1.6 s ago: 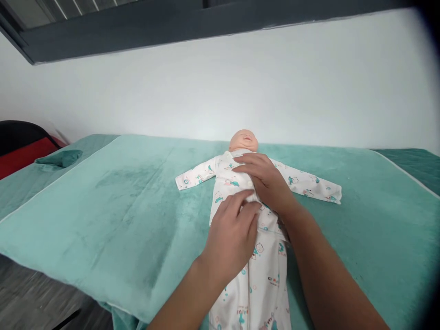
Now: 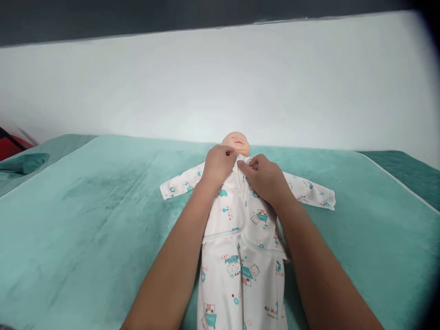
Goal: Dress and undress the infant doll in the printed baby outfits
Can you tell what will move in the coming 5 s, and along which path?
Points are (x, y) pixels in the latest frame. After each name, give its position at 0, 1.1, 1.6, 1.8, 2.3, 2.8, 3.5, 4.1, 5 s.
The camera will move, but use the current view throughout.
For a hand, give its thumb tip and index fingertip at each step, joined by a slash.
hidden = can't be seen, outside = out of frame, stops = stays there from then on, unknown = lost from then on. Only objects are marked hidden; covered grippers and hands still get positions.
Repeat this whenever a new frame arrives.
left hand: (235, 154)/(238, 160) (238, 151)/(239, 152) (238, 153)/(237, 152) (238, 154)/(238, 152) (239, 150)/(241, 155) (237, 157)/(243, 151) (237, 155)/(244, 149) (238, 155)/(239, 147) (232, 157)/(241, 155)
right hand: (241, 162)/(251, 170) (246, 152)/(245, 154) (242, 155)/(240, 156) (241, 157)/(239, 158) (242, 158)/(238, 161) (243, 159)/(245, 156) (244, 163)/(243, 154) (243, 163)/(243, 153) (254, 161)/(242, 159)

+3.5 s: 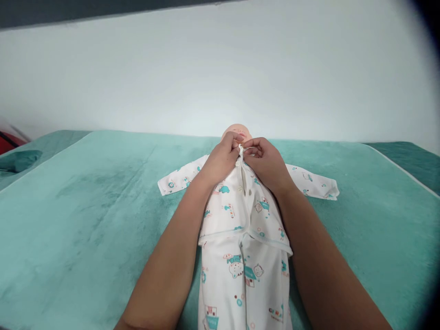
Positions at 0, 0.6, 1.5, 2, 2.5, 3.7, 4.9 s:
left hand: (239, 149)/(246, 142) (240, 149)/(240, 139) (233, 150)/(243, 148) (228, 148)/(237, 143) (238, 163)/(237, 167) (242, 163)/(240, 167) (237, 169)/(239, 165)
right hand: (246, 156)/(245, 147) (245, 157)/(245, 146) (257, 154)/(244, 152) (253, 156)/(243, 152) (245, 174)/(247, 174) (248, 173)/(243, 167) (243, 203)/(253, 202)

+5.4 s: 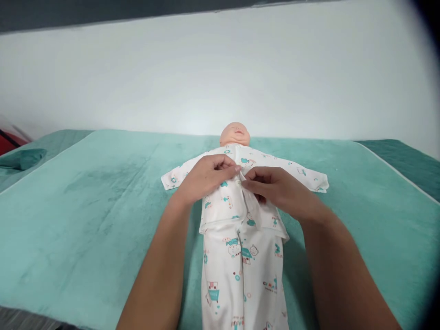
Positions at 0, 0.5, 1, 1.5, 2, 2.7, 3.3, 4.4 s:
left hand: (241, 169)/(238, 175) (243, 183)/(239, 185) (244, 182)/(242, 183) (246, 186)/(241, 182) (243, 186)/(239, 181) (240, 185)/(243, 181) (235, 190)/(245, 183) (240, 167)/(239, 169)
right hand: (245, 183)/(256, 194) (244, 177)/(256, 194) (246, 177)/(253, 195) (241, 191)/(247, 189) (242, 189)/(247, 186) (244, 187)/(247, 185) (244, 184)/(245, 185) (247, 181)/(248, 182)

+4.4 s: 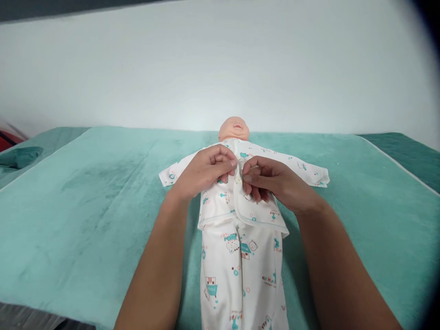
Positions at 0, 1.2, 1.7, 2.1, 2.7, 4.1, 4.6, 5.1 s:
left hand: (238, 162)/(236, 164) (232, 156)/(230, 153) (233, 157)/(234, 154) (231, 157)/(242, 154) (225, 157)/(239, 143) (215, 153)/(219, 146) (165, 178)/(165, 163) (157, 194)/(157, 173)
right hand: (245, 176)/(246, 177) (245, 170)/(241, 167) (244, 171)/(239, 169) (243, 172)/(235, 174) (243, 172)/(235, 177) (257, 149)/(249, 146) (301, 175)/(301, 164) (301, 201)/(302, 184)

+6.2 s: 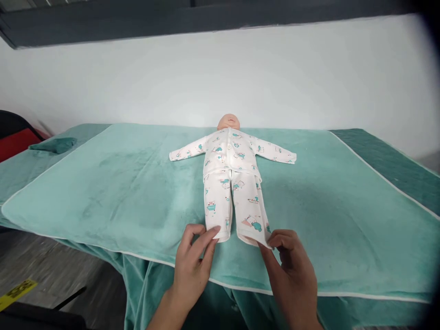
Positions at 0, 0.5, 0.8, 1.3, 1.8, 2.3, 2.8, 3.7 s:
left hand: (211, 242)/(220, 229) (213, 245)/(224, 231) (208, 244)/(217, 231) (207, 244)/(215, 233) (210, 246)/(216, 232) (195, 206)/(196, 197) (215, 166)/(212, 155) (208, 164)/(208, 161)
right hand: (264, 243)/(269, 248) (252, 245)/(255, 243) (246, 241)/(244, 222) (253, 240)/(248, 229) (250, 242)/(254, 237) (269, 212)/(273, 205) (252, 162)/(250, 164) (255, 178)/(250, 171)

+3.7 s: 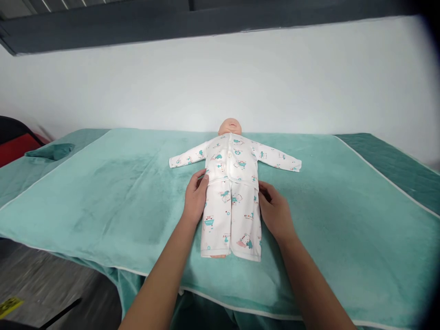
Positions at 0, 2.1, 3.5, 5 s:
crumpled cream baby outfit: hidden (126, 272) (322, 204) (322, 204)
left hand: (207, 175)/(208, 171) (91, 325)/(78, 316) (196, 182)/(201, 180) (224, 137)/(232, 132)

